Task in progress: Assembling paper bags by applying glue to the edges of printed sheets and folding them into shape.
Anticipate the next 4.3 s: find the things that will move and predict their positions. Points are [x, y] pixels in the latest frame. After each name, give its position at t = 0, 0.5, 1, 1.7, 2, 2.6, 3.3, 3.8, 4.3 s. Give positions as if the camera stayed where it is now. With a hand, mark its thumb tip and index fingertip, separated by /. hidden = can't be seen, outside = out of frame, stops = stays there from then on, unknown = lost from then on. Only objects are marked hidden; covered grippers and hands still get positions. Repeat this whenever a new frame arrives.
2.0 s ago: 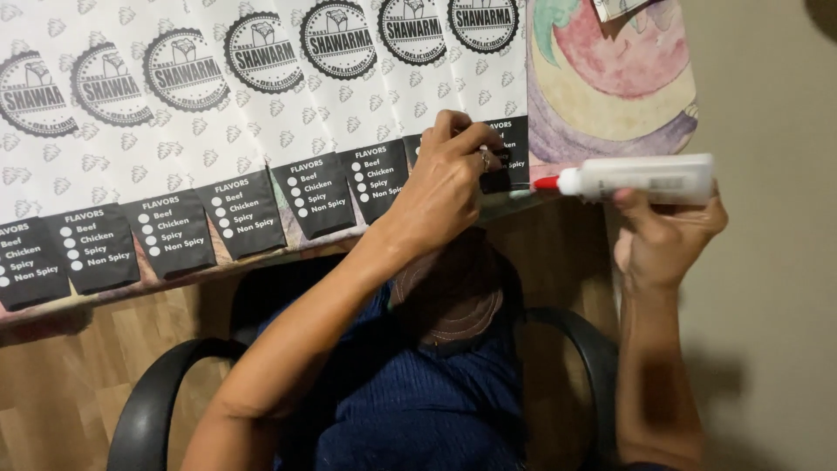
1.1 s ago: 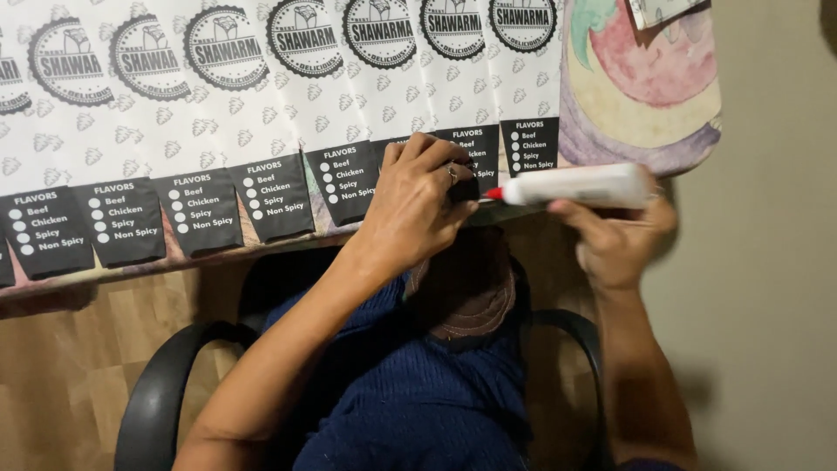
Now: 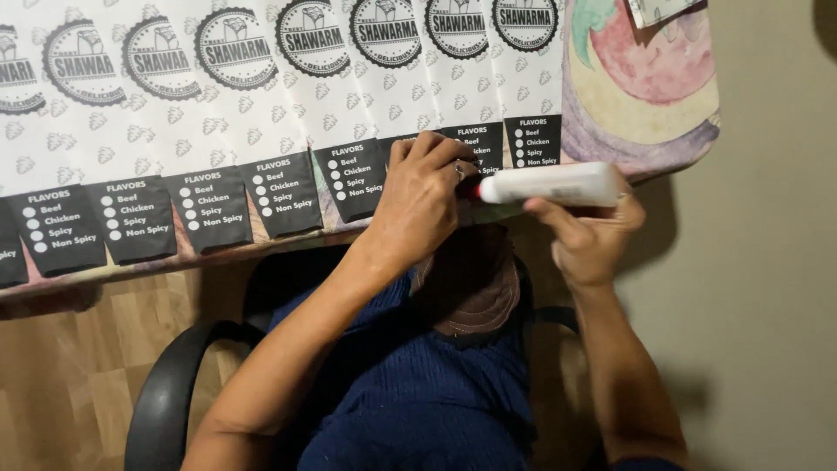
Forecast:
white glue bottle with red tip: [549, 186] [549, 193] [476, 200] [527, 196] [480, 204] [530, 197] [435, 200] [417, 206] [453, 203]
left hand: [455, 178]/[470, 182] [411, 191]/[411, 183] [408, 228]/[406, 186] [409, 210]/[404, 187] [396, 193]/[405, 188] [359, 191]/[373, 181] [345, 232]/[337, 205] [325, 205]/[337, 211] [275, 204]/[281, 206]
right hand: [536, 203]/[581, 183] [520, 206]/[575, 181] [453, 217]/[492, 192] [494, 208]/[546, 191] [453, 219]/[496, 199] [503, 207]/[553, 185] [412, 219]/[448, 196] [392, 224]/[428, 200] [421, 218]/[478, 189]

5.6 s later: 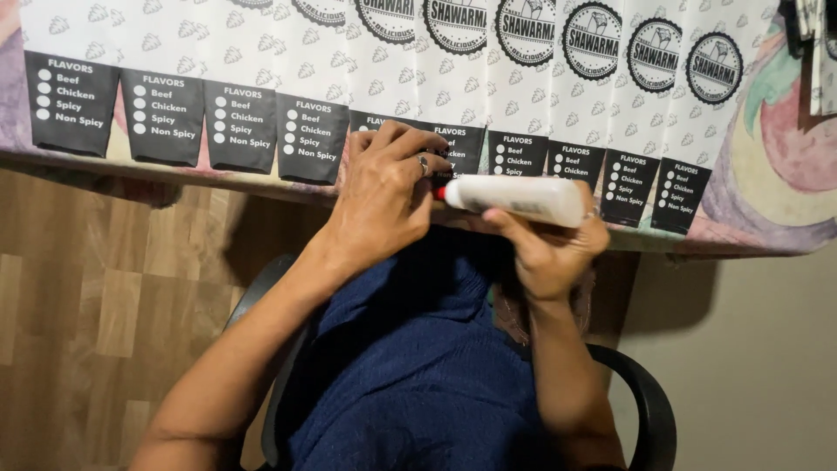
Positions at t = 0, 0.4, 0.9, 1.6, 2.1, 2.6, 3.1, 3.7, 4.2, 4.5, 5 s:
white glue bottle with red tip: [515, 198] [572, 204] [468, 181] [476, 188] [465, 190] [402, 165] [357, 159] [348, 164] [421, 161] [321, 150] [276, 142]
left hand: [428, 189]/[444, 177] [411, 173]/[442, 173] [367, 198]/[367, 170] [366, 191]/[369, 170] [337, 170]/[367, 172] [291, 180]/[289, 146] [271, 191]/[287, 145] [265, 163]/[289, 143] [225, 155]/[253, 127] [206, 175]/[211, 147] [204, 180]/[211, 151]
right hand: [488, 210]/[531, 195] [542, 212]/[597, 196] [441, 197]/[485, 178] [449, 201]/[495, 180] [441, 204]/[487, 183] [378, 184]/[427, 158] [332, 184]/[380, 146] [323, 187]/[361, 162] [394, 176]/[439, 160] [299, 174]/[343, 144] [252, 171]/[291, 131]

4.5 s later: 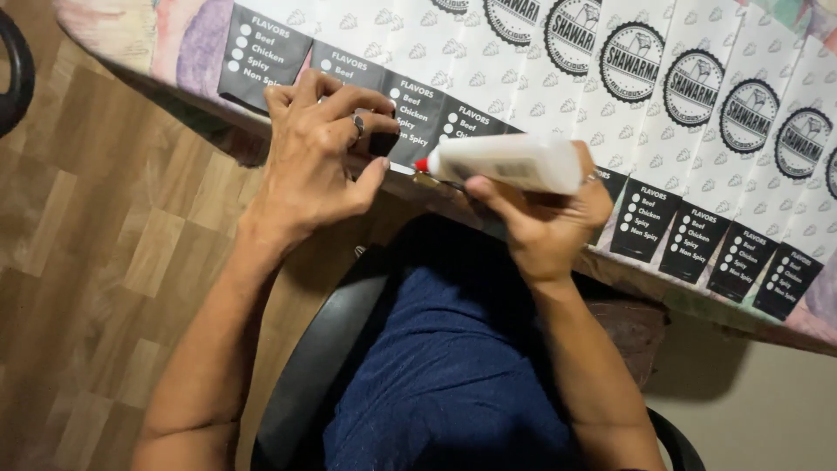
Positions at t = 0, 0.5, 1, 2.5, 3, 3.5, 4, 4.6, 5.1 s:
white glue bottle with red tip: [504, 161] [465, 144] [457, 150] [402, 120] [321, 109] [364, 108] [170, 60] [230, 77] [182, 57]
left hand: [380, 157]/[393, 132] [379, 162]/[392, 136] [366, 143]/[393, 128] [313, 128]/[310, 110] [278, 119]/[304, 104] [223, 89]/[219, 76] [213, 119]/[213, 83] [227, 97]/[217, 81] [179, 97]/[216, 84]
right hand: [476, 179]/[524, 160] [442, 167]/[485, 137] [435, 172]/[479, 144] [397, 144]/[447, 107] [324, 139]/[369, 115] [377, 130]/[423, 90] [219, 95]/[257, 68] [274, 106]/[324, 75] [225, 97]/[268, 61]

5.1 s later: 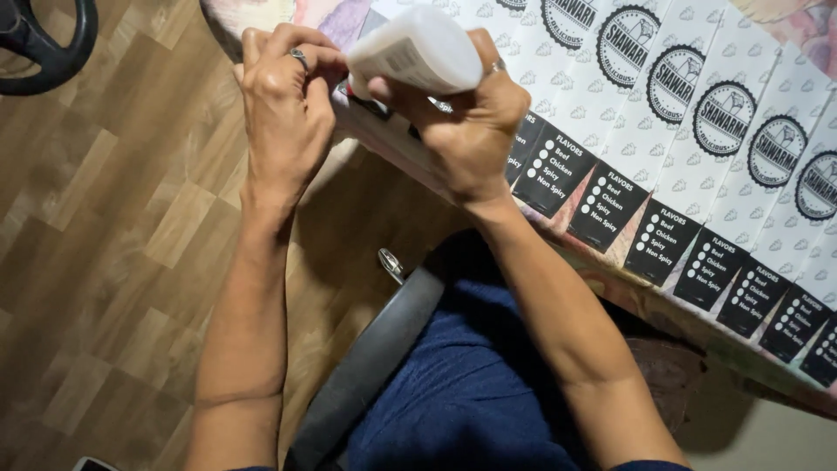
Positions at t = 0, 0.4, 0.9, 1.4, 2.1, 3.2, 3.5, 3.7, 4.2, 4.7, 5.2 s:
white glue bottle with red tip: [413, 54] [611, 110] outside outside stops
printed shawarma paper bag: [828, 349] [828, 349] [828, 349] [828, 349] outside outside outside outside outside stops
printed shawarma paper bag: [821, 271] [821, 271] [821, 271] [821, 271] [821, 271] [821, 271] [821, 271] [821, 271] [821, 271] outside outside
left hand: [309, 82]/[345, 75] [331, 95]/[363, 73] [515, 187]/[516, 148] outside [836, 357]/[827, 350] [830, 358]/outside [778, 348]/[814, 334] [784, 349]/[820, 339] [803, 352]/[827, 352] [785, 339]/[794, 334] [779, 338]/[776, 334]
right hand: [376, 90]/[420, 63] [616, 129]/[629, 104] outside outside outside outside outside outside outside [816, 355]/[819, 354] [814, 353]/[814, 352]

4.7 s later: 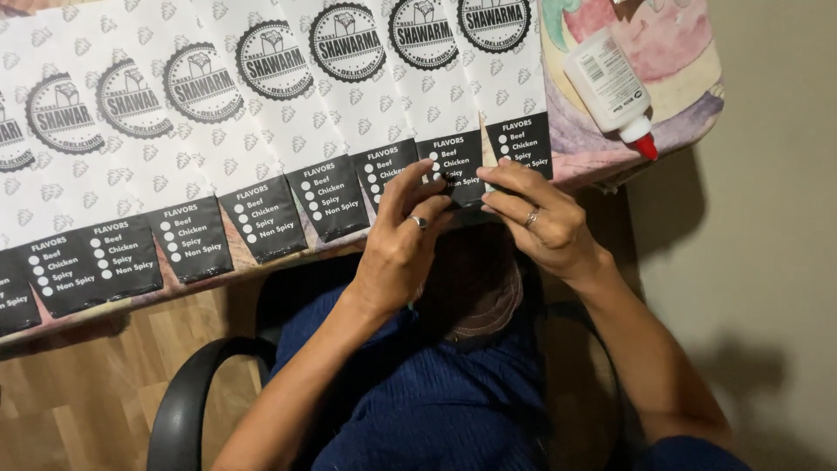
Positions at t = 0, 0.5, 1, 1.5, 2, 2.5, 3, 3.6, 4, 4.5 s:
left hand: [449, 208]/[447, 201] [450, 209]/[443, 209] [450, 198]/[434, 199] [456, 199]/[436, 187] [443, 205]/[439, 191] [405, 226]/[403, 211] [378, 228]/[376, 227] [383, 220]/[367, 220] [380, 226]/[365, 211] [386, 223]/[367, 205]
right hand: [480, 200]/[478, 199] [483, 196]/[478, 198] [478, 188]/[493, 187] [468, 179]/[480, 169] [456, 182]/[479, 167] [463, 195]/[444, 192] [409, 221]/[408, 219] [402, 209]/[414, 204] [403, 203]/[407, 193] [391, 206]/[403, 188]

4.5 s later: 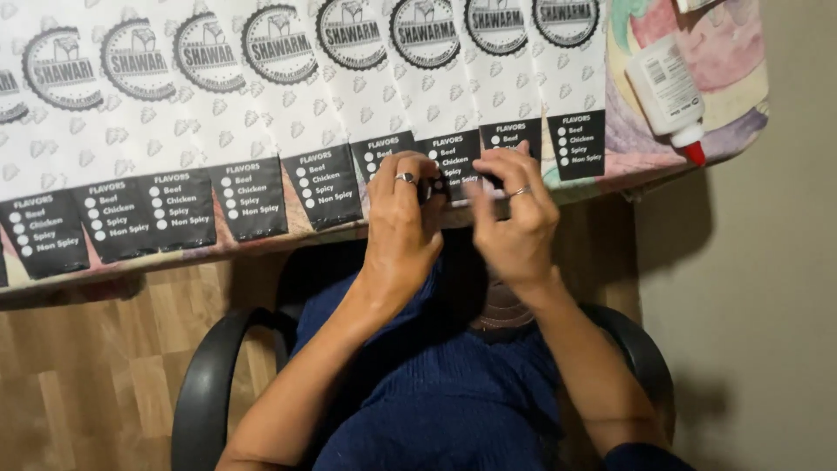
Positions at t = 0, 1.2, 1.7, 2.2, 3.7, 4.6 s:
left hand: [443, 200]/[434, 179] [483, 274]/[472, 278] [484, 280]/[478, 274] [455, 285]/[457, 287] [376, 204]/[366, 205] [387, 196]/[360, 189]
right hand: [460, 181]/[476, 164] [518, 287]/[524, 285] [517, 289]/[523, 283] [575, 251]/[552, 259] [404, 201]/[407, 201] [400, 193]/[401, 179]

